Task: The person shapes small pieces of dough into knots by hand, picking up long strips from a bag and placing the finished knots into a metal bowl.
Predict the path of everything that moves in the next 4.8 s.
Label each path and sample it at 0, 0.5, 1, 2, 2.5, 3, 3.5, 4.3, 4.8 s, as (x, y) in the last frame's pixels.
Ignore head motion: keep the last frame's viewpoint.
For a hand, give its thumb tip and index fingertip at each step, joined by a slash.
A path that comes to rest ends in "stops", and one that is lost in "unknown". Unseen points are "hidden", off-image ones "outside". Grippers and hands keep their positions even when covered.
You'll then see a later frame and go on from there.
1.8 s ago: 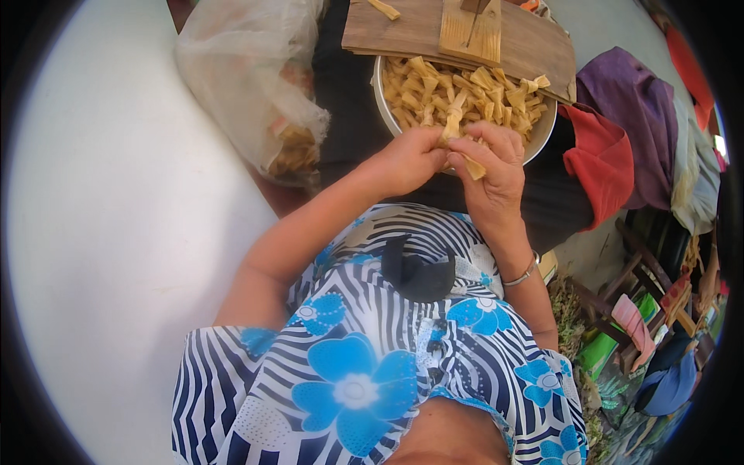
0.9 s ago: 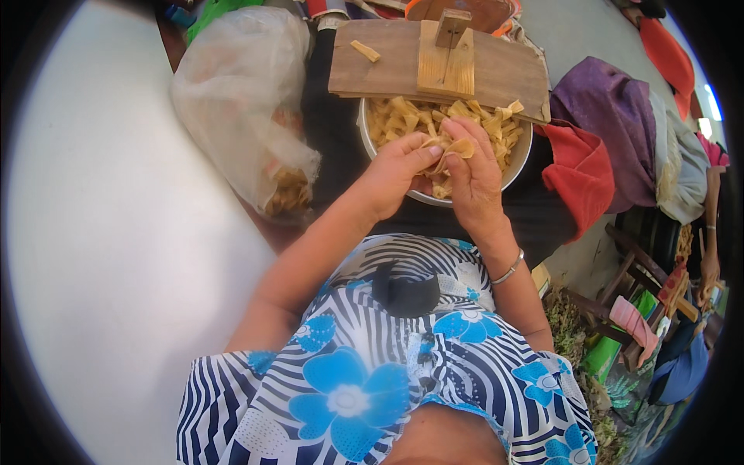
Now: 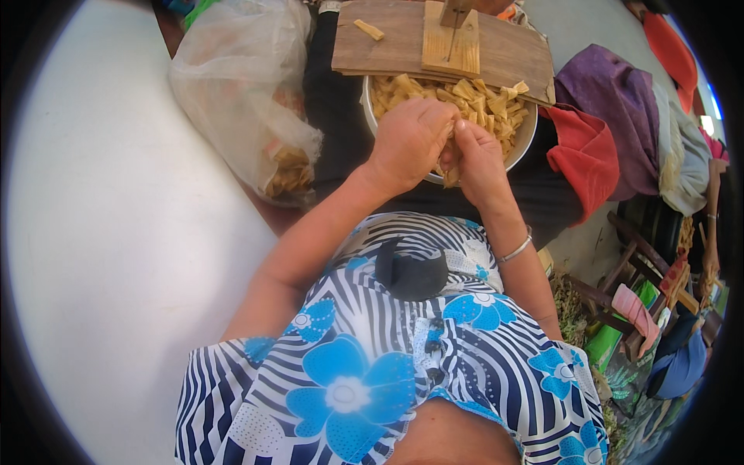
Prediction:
short yellow dough strip: (455, 130) (451, 122) (457, 129) (464, 126) (463, 92) (455, 49) (448, 82) (460, 62) (468, 77)
left hand: (447, 129)/(452, 114) (441, 123)/(444, 109) (443, 129)/(441, 122) (440, 115)/(439, 133) (455, 97)/(450, 81) (434, 47)/(438, 50) (431, 68)/(431, 62) (441, 54)/(444, 55) (473, 88)/(462, 79)
right hand: (451, 126)/(444, 127) (457, 129)/(448, 116) (472, 126)/(454, 118) (484, 137)/(485, 135) (477, 108)/(479, 106) (479, 55)/(478, 60) (492, 79)/(493, 86) (478, 69)/(469, 59) (474, 94)/(485, 99)

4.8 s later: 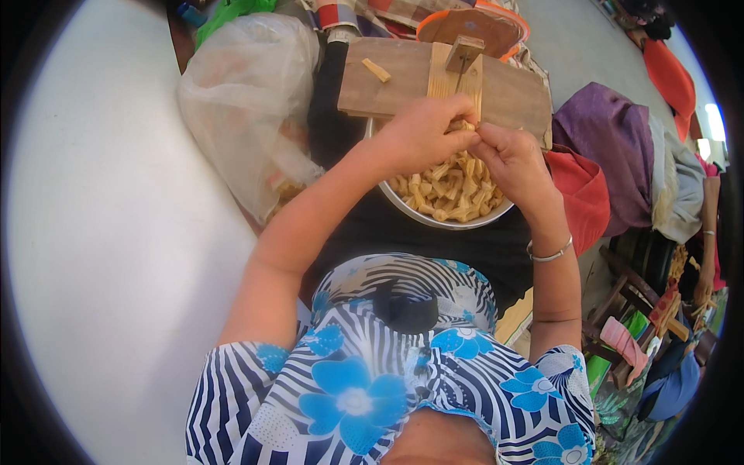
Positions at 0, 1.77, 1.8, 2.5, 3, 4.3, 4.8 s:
short yellow dough strip: (468, 127) (443, 23) (443, 23) hidden hidden hidden hidden
long yellow dough strip: hidden hidden hidden hidden (291, 187) (319, 179) (468, 170)
left hand: (473, 139)/(462, 128) outside outside (427, 170)/(427, 159) (297, 185)/(302, 187) (381, 182)/(375, 180) (414, 123)/(414, 124)
right hand: (473, 144)/(483, 149) (453, 178)/(454, 163) (452, 181)/(453, 166) (464, 175)/(463, 148) (479, 174)/(479, 152) (463, 194)/(460, 169) (532, 241)/(528, 236)

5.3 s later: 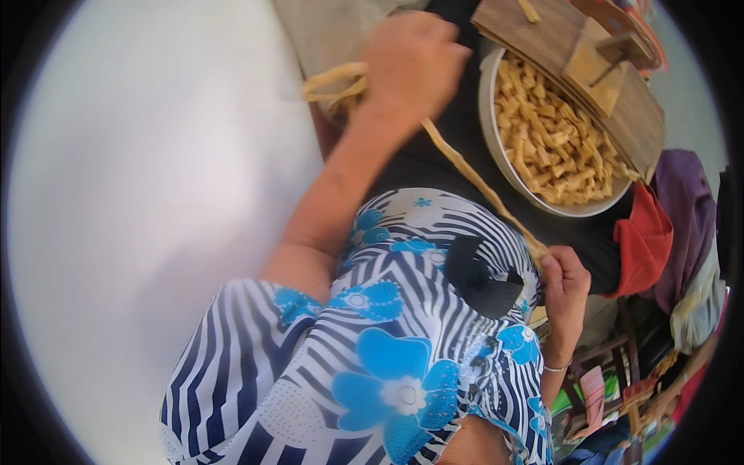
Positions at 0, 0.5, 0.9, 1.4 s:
long yellow dough strip: (467, 171) (433, 130) (455, 125) (613, 155)
left hand: (470, 64)/(460, 48) (555, 233)/(549, 229) (583, 199)/(566, 190) (603, 170)/(609, 173)
right hand: (547, 259)/(546, 258) (547, 247)/(547, 234) (585, 201)/(572, 215) (609, 152)/(618, 132)

